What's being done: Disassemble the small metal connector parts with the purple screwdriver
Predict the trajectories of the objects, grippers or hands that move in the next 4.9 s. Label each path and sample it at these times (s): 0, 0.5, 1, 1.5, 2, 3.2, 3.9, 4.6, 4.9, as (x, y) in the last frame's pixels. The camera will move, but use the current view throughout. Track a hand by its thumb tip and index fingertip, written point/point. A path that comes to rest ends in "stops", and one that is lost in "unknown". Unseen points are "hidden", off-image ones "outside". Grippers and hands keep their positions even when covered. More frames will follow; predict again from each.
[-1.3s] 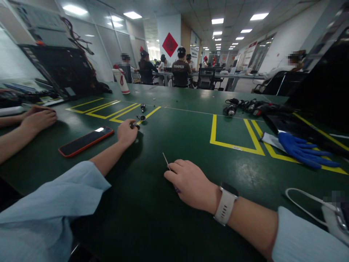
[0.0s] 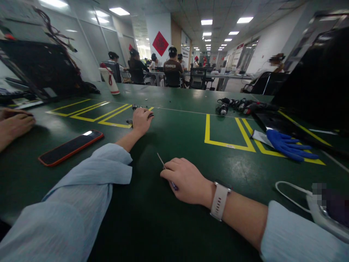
purple screwdriver: (168, 175) (198, 151) (193, 159) (192, 160) (190, 162) (189, 162) (189, 164) (189, 162) (193, 165)
small black and silver connector: (150, 114) (159, 137) (161, 154) (163, 160) (163, 159) (164, 162) (164, 163) (162, 161) (165, 163)
left hand: (153, 117)/(153, 114) (157, 126)/(164, 137) (173, 160)/(164, 159) (173, 162)/(165, 162) (170, 160)/(164, 161) (171, 161)/(166, 164) stops
right hand: (169, 182)/(162, 180) (193, 141)/(187, 153) (184, 153)/(183, 162) (183, 155)/(181, 165) (182, 157)/(180, 168) (184, 155)/(181, 165) (184, 156)/(180, 166) (184, 154)/(181, 162) (182, 158)/(179, 168)

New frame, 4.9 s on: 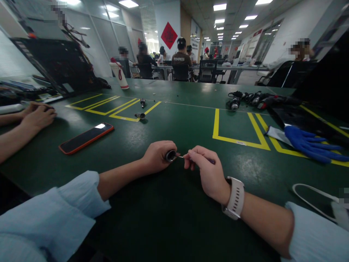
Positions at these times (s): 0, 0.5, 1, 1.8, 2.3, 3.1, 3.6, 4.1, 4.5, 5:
purple screwdriver: (199, 159) (199, 158) (195, 158) (193, 155) stops
small black and silver connector: (171, 156) (170, 154) (168, 154) (166, 152) (167, 152) (167, 153) (168, 156) (167, 152) stops
right hand: (188, 152)/(185, 162) (190, 149)/(186, 158) (190, 149)/(188, 157) (191, 147)/(186, 153) stops

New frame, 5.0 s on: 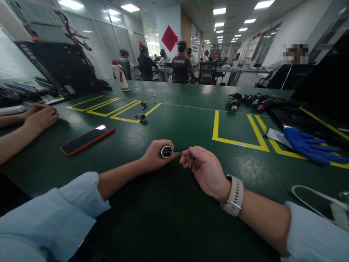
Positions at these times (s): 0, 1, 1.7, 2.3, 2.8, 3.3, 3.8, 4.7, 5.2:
purple screwdriver: (193, 156) (195, 162) (200, 166) (199, 159) (198, 159) (196, 155) (201, 154) (210, 134) (244, 127)
small black and silver connector: (166, 151) (167, 151) (172, 159) (170, 157) (169, 156) (167, 152) (162, 144) (196, 130) (236, 127)
left hand: (177, 155)/(169, 156) (176, 152)/(169, 155) (179, 167)/(177, 164) (179, 163)/(175, 162) (178, 160)/(173, 160) (180, 157)/(172, 157) (176, 147)/(168, 147) (171, 142)/(167, 124) (145, 111)/(141, 108)
right hand: (190, 148)/(184, 154) (182, 156)/(179, 164) (186, 154)/(187, 171) (190, 146)/(186, 162) (189, 146)/(186, 162) (193, 142)/(188, 155) (196, 145)/(193, 157) (201, 136)/(204, 135) (238, 130)/(240, 126)

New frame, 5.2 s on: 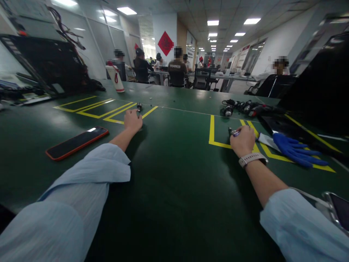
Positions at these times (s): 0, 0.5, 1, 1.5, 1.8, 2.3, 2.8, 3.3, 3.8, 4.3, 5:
purple screwdriver: (239, 132) (237, 134) (238, 135) (240, 133) (240, 131) (214, 136) (202, 153) (199, 154) (199, 154) (197, 155) (193, 158)
small black and silver connector: (139, 116) (147, 127) (162, 150) (171, 154) (174, 156) (173, 157) (171, 156) (170, 156) (171, 155) (170, 158) (167, 158)
left hand: (142, 114)/(139, 111) (154, 128)/(155, 126) (165, 155)/(172, 146) (171, 161)/(178, 150) (174, 163)/(182, 151) (175, 166)/(181, 153) (176, 166)/(181, 153) (176, 164)/(178, 153) (176, 164)/(179, 153) (178, 167)/(179, 158) (177, 163)/(173, 159)
right hand: (234, 135)/(235, 131) (232, 137)/(235, 133) (233, 139)/(235, 133) (229, 135)/(236, 131) (228, 132)/(236, 128) (212, 116)/(212, 141) (188, 141)/(193, 163) (191, 140)/(192, 157) (194, 140)/(194, 156) (192, 141)/(193, 157) (189, 143)/(187, 160)

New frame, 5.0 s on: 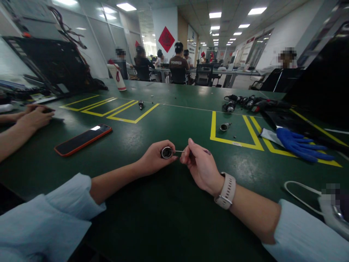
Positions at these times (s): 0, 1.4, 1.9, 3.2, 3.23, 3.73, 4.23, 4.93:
purple screwdriver: (193, 152) (193, 156) (196, 155) (183, 154) (184, 152) (254, 117) (246, 127) (162, 181)
small black and silver connector: (167, 152) (168, 159) (166, 157) (175, 154) (176, 152) (246, 120) (239, 129) (243, 131)
left hand: (177, 158)/(174, 154) (177, 165)/(175, 166) (179, 164)/(174, 163) (180, 163)/(184, 139) (180, 161)/(183, 138) (181, 157)/(169, 158) (185, 166)/(169, 170) (182, 209)/(196, 184)
right hand: (189, 138)/(187, 155) (181, 144)/(182, 165) (189, 141)/(190, 162) (178, 160)/(175, 158) (179, 158)/(178, 155) (241, 123)/(245, 117) (243, 132)/(245, 125) (149, 195)/(154, 183)

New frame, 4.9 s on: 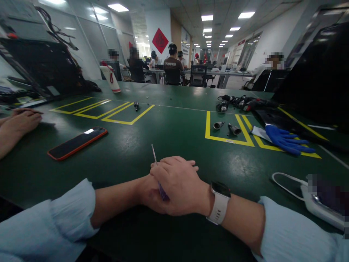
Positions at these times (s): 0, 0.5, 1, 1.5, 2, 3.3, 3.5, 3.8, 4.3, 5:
purple screwdriver: (160, 178) (168, 173) (161, 186) (153, 182) (148, 201) (195, 154) (193, 153) (190, 152) (190, 152) (200, 148)
small black and silver connector: (218, 126) (218, 126) (218, 126) (227, 126) (208, 133) (174, 153) (177, 153) (176, 150) (176, 151) (166, 140)
left hand: (179, 205)/(192, 180) (187, 206)/(202, 176) (221, 132)/(217, 120) (232, 134)/(227, 131) (210, 147)/(209, 147) (169, 157)/(181, 154) (172, 157)/(183, 153) (164, 159)/(184, 157) (166, 161)/(184, 161) (167, 146)/(168, 133)
right hand: (148, 192)/(151, 181) (161, 180)/(163, 175) (151, 205)/(143, 194) (147, 214)/(141, 195) (145, 218)/(135, 212) (186, 159)/(183, 152) (184, 160)/(182, 150) (181, 161)/(180, 152) (181, 160)/(179, 153) (192, 137)/(188, 152)

